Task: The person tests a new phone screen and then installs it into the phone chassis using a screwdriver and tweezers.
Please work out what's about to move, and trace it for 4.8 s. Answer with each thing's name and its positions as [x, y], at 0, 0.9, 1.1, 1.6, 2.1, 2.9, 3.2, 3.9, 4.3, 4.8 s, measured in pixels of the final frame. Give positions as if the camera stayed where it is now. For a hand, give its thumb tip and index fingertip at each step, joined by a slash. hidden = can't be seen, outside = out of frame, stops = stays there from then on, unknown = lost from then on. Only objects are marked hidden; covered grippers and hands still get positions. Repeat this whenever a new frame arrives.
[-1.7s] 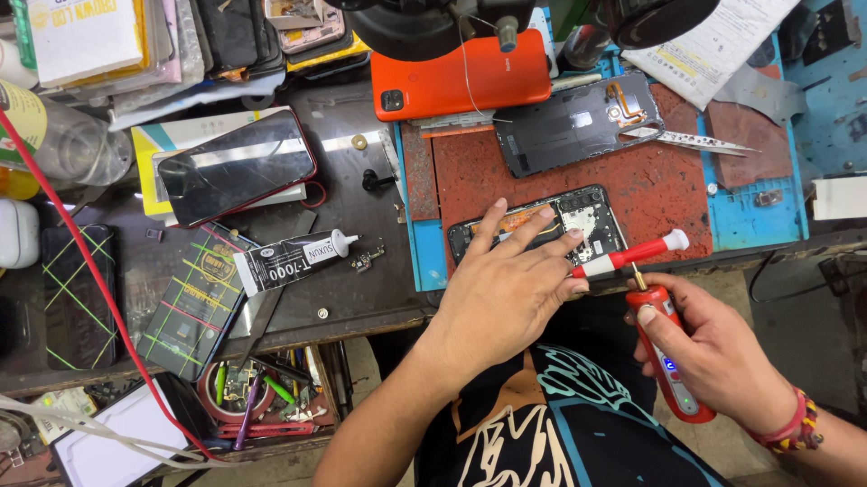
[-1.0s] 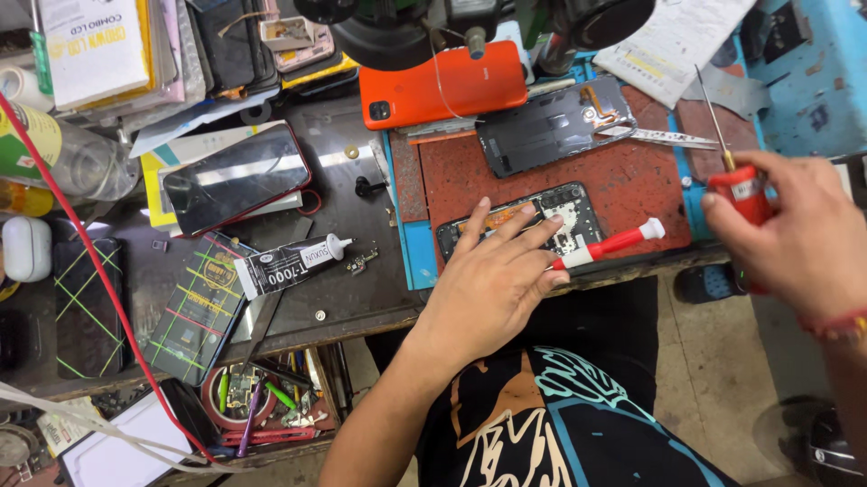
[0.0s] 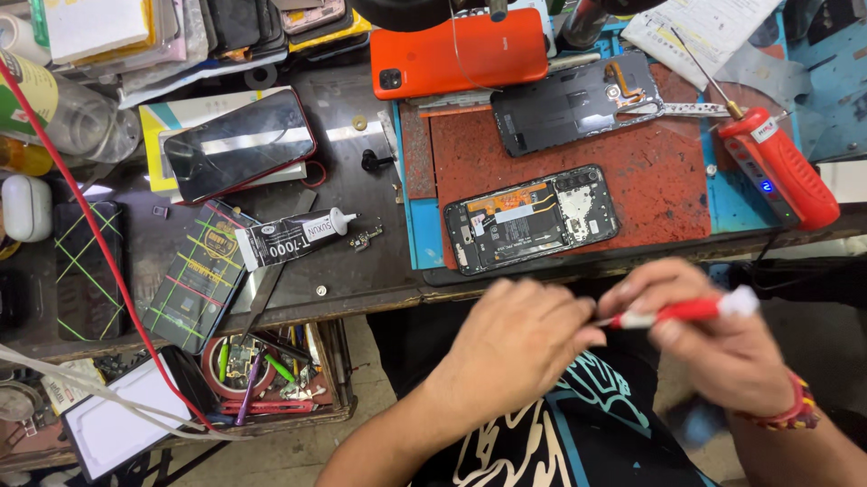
red and white screwdriver: [673, 314] [569, 160] [564, 156] [698, 91] [692, 143] [686, 114] [684, 114] [657, 122] [643, 117] [624, 135]
left hand: [598, 346]/[579, 321] [544, 264]/[550, 218] [541, 264]/[549, 217] [547, 263]/[552, 216] stops
right hand: [655, 337]/[635, 321] [573, 223]/[601, 162] [576, 223]/[602, 159] [692, 128]/[709, 132] [671, 168]/[681, 139] [660, 141]/[674, 114] [658, 141]/[671, 115] [643, 137]/[649, 109] [638, 141]/[631, 110] [630, 152]/[624, 114]

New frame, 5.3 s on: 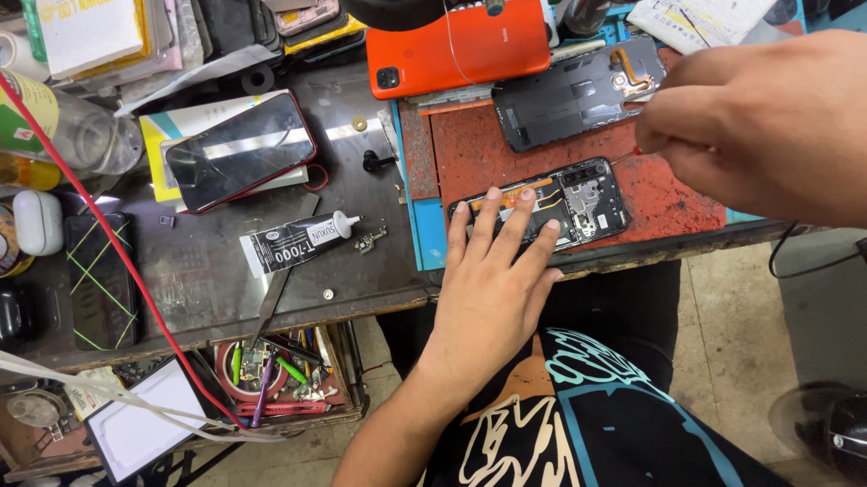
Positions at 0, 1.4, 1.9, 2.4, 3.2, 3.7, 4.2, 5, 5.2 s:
perforated metal tweezers: [642, 97] [642, 97] [650, 113] [658, 128] [687, 275] [663, 289] [650, 292] [627, 296] [638, 294]
left hand: [557, 276]/[553, 226] [555, 287]/[553, 240] [554, 293]/[549, 246] [576, 290]/[549, 213] [570, 260]/[555, 190] stops
right hand: [665, 146]/[654, 134] [716, 117]/[724, 104] [690, 81]/[682, 63] [686, 92]/[667, 76] [628, 266]/[650, 259] [616, 274]/[646, 273] [606, 284]/[631, 280] [589, 291]/[596, 284] [603, 283]/[610, 278]

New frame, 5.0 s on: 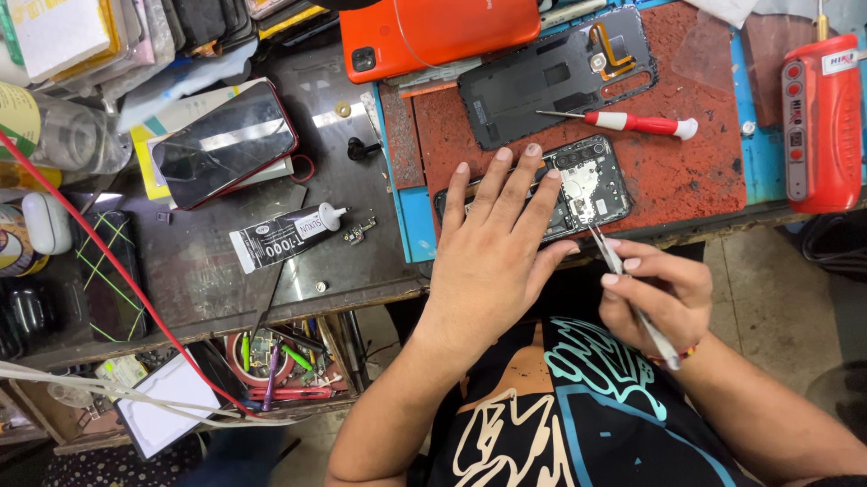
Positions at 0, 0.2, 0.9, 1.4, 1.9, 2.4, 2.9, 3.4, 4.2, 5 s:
perforated metal tweezers: [634, 298] [645, 298] [646, 297] [618, 290] [650, 291] [620, 290] [622, 290] [635, 296] [624, 292] [611, 284]
left hand: [571, 249]/[553, 176] [571, 249]/[553, 176] [569, 246]/[551, 174] [571, 244]/[550, 171] [571, 238]/[543, 163] [575, 240]/[544, 161] [575, 236]/[540, 157] stops
right hand: [600, 284]/[606, 278] [615, 277]/[621, 273] [611, 275]/[613, 270] [592, 270]/[590, 273] [617, 265]/[616, 263] [594, 268]/[587, 270] [596, 269]/[590, 268] [606, 268]/[602, 266] [597, 270]/[592, 269] [586, 269]/[583, 268]

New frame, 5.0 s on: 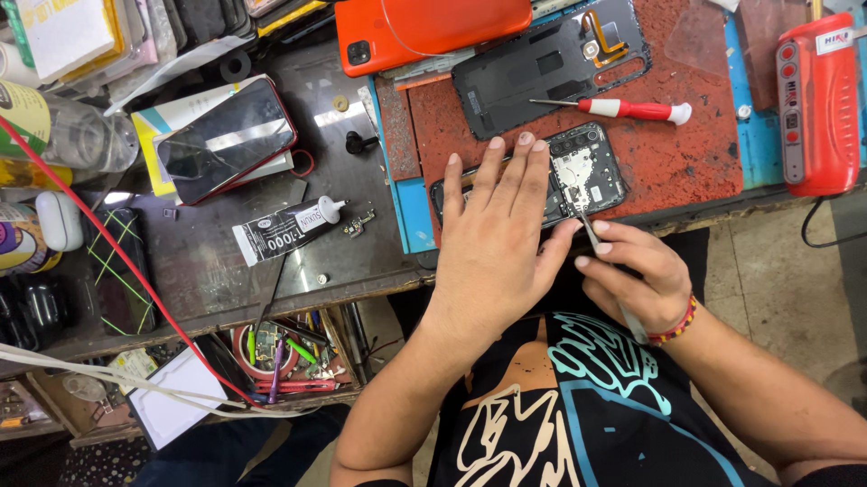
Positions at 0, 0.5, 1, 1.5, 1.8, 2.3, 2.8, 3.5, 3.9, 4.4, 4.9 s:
perforated metal tweezers: [612, 277] [856, 142] [588, 161] [560, 171] [617, 114] [637, 95] [579, 167] [616, 140] [617, 178] [587, 199] [635, 158]
left hand: [571, 226]/[537, 146] [574, 229]/[550, 155] [557, 257]/[543, 188] [547, 262]/[535, 195] stops
right hand: [587, 263]/[584, 260] [807, 119]/[790, 141] [603, 180]/[600, 139] [608, 176]/[601, 144] [638, 140]/[628, 96] [648, 110]/[651, 71] [630, 163]/[626, 134] [653, 157]/[641, 109] [654, 188]/[642, 144] [625, 197]/[622, 169] [670, 175]/[669, 135]

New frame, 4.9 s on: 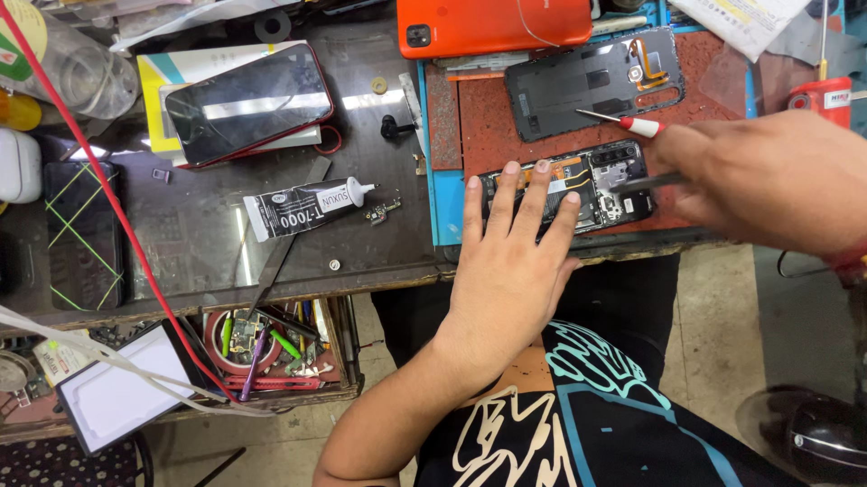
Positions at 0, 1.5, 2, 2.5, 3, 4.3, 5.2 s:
red and white screwdriver: [642, 126] [642, 126] [642, 126] [642, 126] [642, 126] [666, 133] [685, 210]
perforated metal tweezers: [648, 183] [566, 201] [657, 181] [587, 242] [567, 237] [697, 116] [697, 116]
right hand: [677, 201]/[679, 167] [604, 207]/[596, 172] [683, 196]/[684, 164] [625, 252]/[616, 215] [610, 239]/[604, 209] [683, 152]/[697, 113] [685, 230]/[686, 201]

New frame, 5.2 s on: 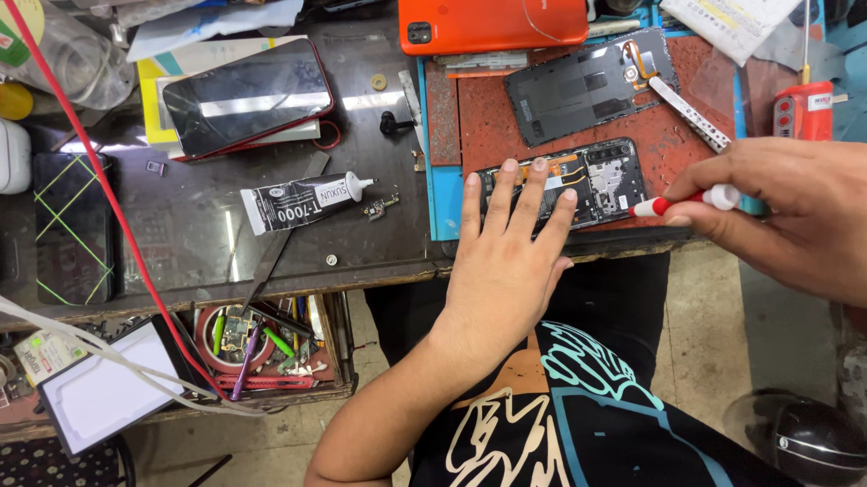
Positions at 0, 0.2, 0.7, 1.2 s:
red and white screwdriver: [677, 203] [676, 203] [673, 199] [646, 219]
right hand: [676, 224]/[676, 197] [676, 224]/[678, 197] [664, 231]/[668, 197] [643, 242]/[629, 214]

